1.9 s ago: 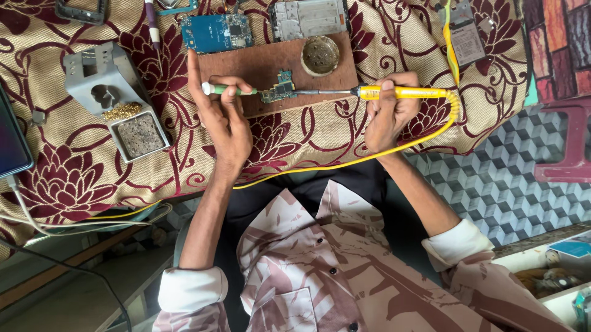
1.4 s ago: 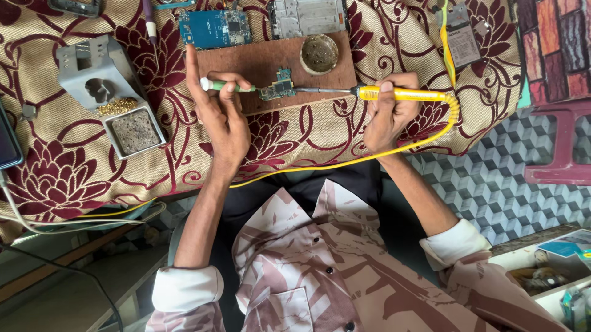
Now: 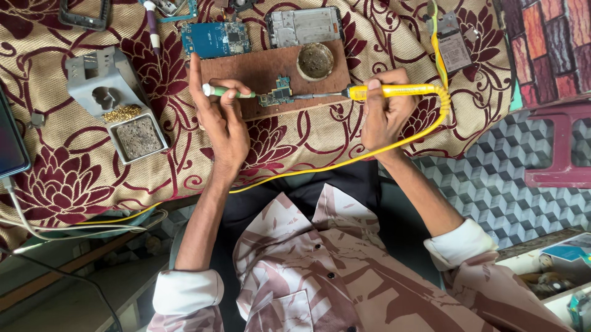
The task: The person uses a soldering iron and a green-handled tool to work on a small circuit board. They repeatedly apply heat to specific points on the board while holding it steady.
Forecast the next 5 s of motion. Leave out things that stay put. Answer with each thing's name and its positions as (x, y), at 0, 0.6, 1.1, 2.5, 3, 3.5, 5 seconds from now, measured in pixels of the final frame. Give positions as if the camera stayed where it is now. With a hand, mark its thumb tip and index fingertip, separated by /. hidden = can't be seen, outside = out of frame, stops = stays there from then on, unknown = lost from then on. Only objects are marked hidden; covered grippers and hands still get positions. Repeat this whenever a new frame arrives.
yellow soldering iron: (365, 92) (364, 79) (379, 89) (372, 91) (371, 87) (363, 78) (350, 35)
green-handled screwdriver: (231, 92) (237, 97) (239, 94) (236, 94) (238, 95) (235, 94) (231, 77)
left hand: (227, 86)/(192, 63) (238, 95)/(205, 62) (242, 89)/(212, 61) (238, 89)/(209, 60) (241, 91)/(212, 61) (240, 90)/(210, 59) (234, 78)/(196, 42)
right hand: (373, 80)/(372, 87) (365, 67)/(368, 77) (392, 80)/(387, 87) (379, 82)/(375, 89) (380, 76)/(378, 85) (371, 65)/(371, 76) (321, 32)/(340, 36)

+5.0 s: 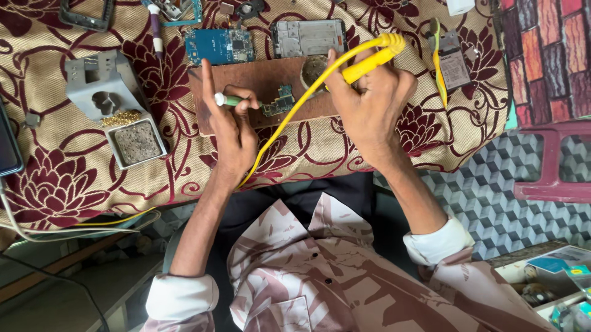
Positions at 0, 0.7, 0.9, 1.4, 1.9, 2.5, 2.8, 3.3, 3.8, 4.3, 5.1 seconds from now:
yellow soldering iron: (356, 72) (353, 108) (386, 117) (386, 103) (384, 100) (381, 120) (381, 113) (376, 112) (379, 115) (379, 114) (379, 110)
green-handled screwdriver: (236, 101) (234, 103) (235, 106) (239, 108) (237, 105) (242, 105) stops
left hand: (238, 101)/(204, 69) (234, 108)/(201, 72) (234, 109)/(203, 76) (238, 112)/(205, 77) (235, 105)/(203, 74) (240, 106)/(208, 75) (242, 104)/(205, 79) (243, 104)/(202, 79) (243, 102)/(205, 78) (246, 101)/(212, 78) (248, 101)/(210, 78)
right hand: (327, 67)/(346, 73) (343, 100)/(355, 116) (397, 104)/(398, 119) (394, 93)/(394, 103) (393, 96)/(391, 104) (392, 125)/(382, 114) (399, 112)/(386, 106) (392, 108)/(381, 105) (396, 109)/(383, 109) (396, 109)/(384, 107) (398, 105)/(383, 104)

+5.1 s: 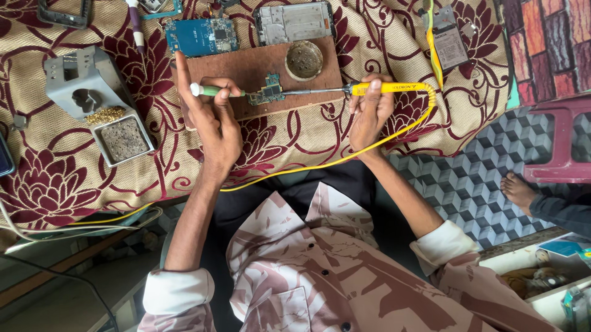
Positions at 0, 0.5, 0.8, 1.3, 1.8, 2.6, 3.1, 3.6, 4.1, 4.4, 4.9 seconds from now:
yellow soldering iron: (360, 89) (363, 89) (361, 90) (361, 94) (359, 85) (361, 81) (362, 80) (363, 86) (362, 99) (350, 96) (339, 87)
left hand: (220, 85)/(177, 62) (219, 88)/(177, 64) (220, 89)/(180, 67) (221, 90)/(183, 68) (221, 91)/(177, 58) (220, 84)/(175, 51) (221, 86)/(179, 48) (224, 81)/(181, 49) (223, 86)/(181, 53) stops
right hand: (379, 82)/(365, 83) (382, 84)/(369, 85) (380, 85)/(367, 86) (377, 87)/(366, 89) (376, 81)/(362, 84) (378, 72)/(364, 79) (378, 70)/(366, 75) (375, 77)/(368, 82) (359, 92)/(359, 91) (341, 85)/(349, 94) (319, 85)/(335, 90)

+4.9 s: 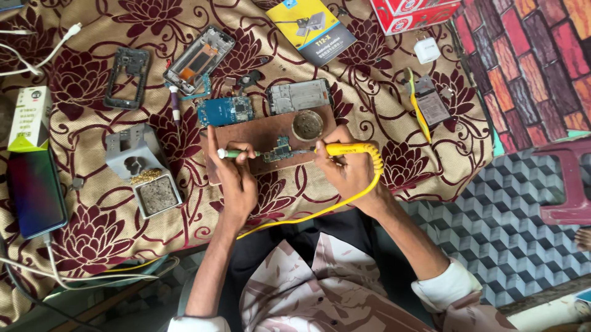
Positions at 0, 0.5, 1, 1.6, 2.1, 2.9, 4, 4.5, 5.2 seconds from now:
yellow soldering iron: (334, 148) (346, 154) (368, 144) (358, 149) (364, 152) (356, 153) stops
right hand: (318, 147)/(331, 151) (336, 150)/(341, 148) (379, 147)/(378, 143) (359, 148)/(363, 145) (374, 153)/(371, 150) (368, 147)/(360, 149) stops

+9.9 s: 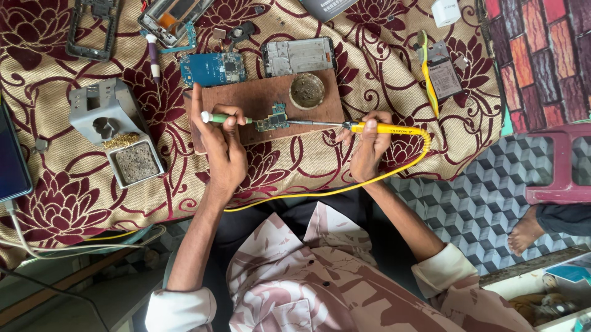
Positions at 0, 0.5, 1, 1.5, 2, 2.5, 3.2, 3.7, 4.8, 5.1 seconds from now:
green-handled screwdriver: (226, 118) (226, 119) (227, 119) (226, 119) (226, 120) (228, 122) (224, 132) (245, 134) (231, 130) (226, 131)
left hand: (225, 122)/(195, 88) (225, 121)/(196, 88) (224, 121)/(196, 88) (226, 121)/(195, 88) (226, 122)/(195, 90) (227, 124)/(196, 93) (225, 129)/(204, 106) (248, 132)/(239, 109) (231, 128)/(226, 111) (226, 128)/(220, 113)

